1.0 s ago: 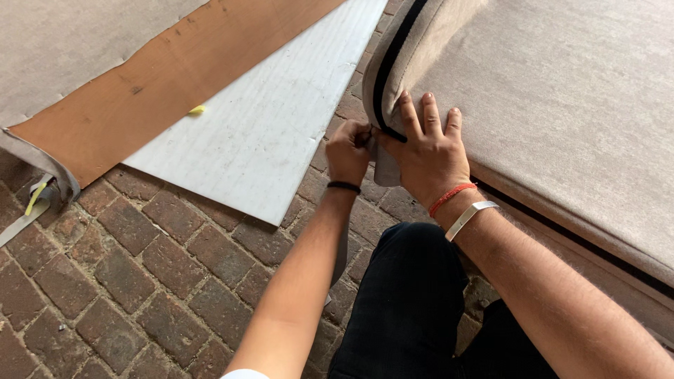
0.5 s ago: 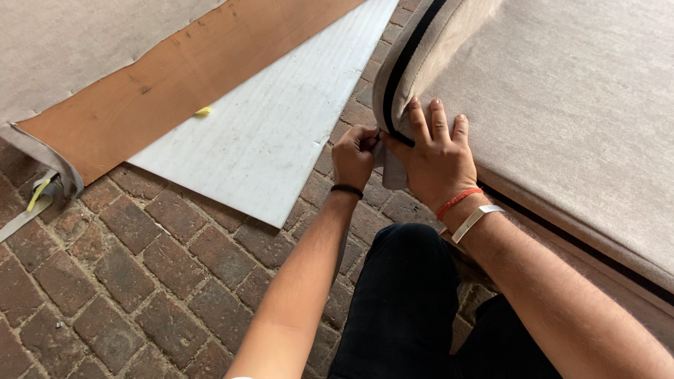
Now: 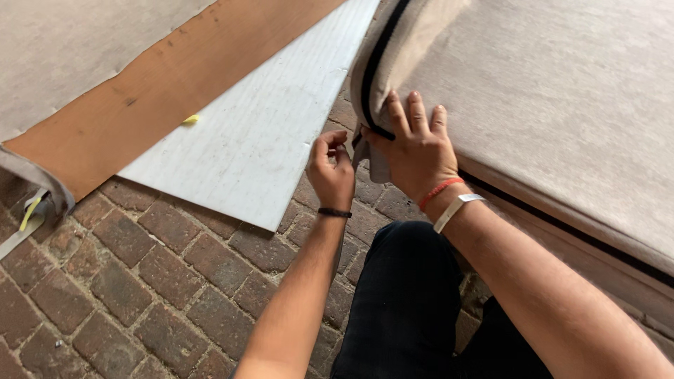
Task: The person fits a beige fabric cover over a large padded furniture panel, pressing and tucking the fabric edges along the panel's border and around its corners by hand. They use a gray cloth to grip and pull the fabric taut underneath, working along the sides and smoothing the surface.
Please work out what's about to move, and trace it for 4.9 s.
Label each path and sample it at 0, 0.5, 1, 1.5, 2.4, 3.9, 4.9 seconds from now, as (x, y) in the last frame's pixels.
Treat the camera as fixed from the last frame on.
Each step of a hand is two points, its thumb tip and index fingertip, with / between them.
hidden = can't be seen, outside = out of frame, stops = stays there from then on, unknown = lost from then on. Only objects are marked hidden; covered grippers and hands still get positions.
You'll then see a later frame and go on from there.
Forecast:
beige fabric cover: (542, 116) (571, 92) (585, 107) (669, 103) (654, 92) (673, 102) (653, 111)
left hand: (338, 140)/(342, 132) (508, 146)/(501, 111) (482, 137)/(478, 108) (596, 178)/(592, 126) (621, 165)/(609, 118) outside outside
right hand: (381, 150)/(365, 127) (407, 174)/(400, 159) (606, 196)/(629, 149) (588, 202)/(619, 157) outside outside outside

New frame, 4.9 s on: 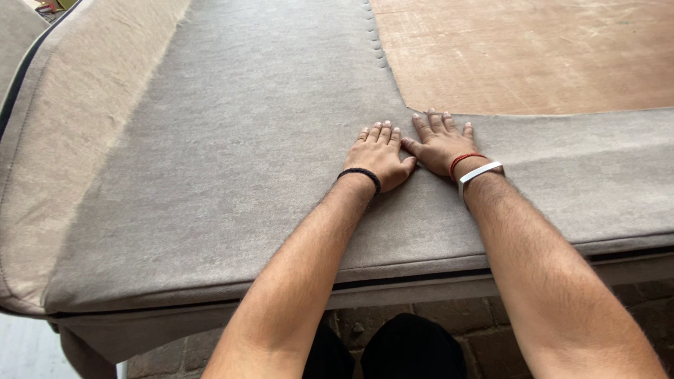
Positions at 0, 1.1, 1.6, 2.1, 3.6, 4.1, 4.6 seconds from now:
beige fabric cover: (284, 142) (286, 146) (285, 146) (286, 151) (306, 111) stops
left hand: (411, 158)/(395, 128) (407, 153)/(399, 127) (415, 216)/(403, 174) (412, 238)/(398, 190) outside outside outside
right hand: (402, 140)/(415, 115) (426, 186)/(429, 159) (428, 178)/(434, 151) (404, 209)/(415, 177) (317, 306)/(316, 292) outside outside

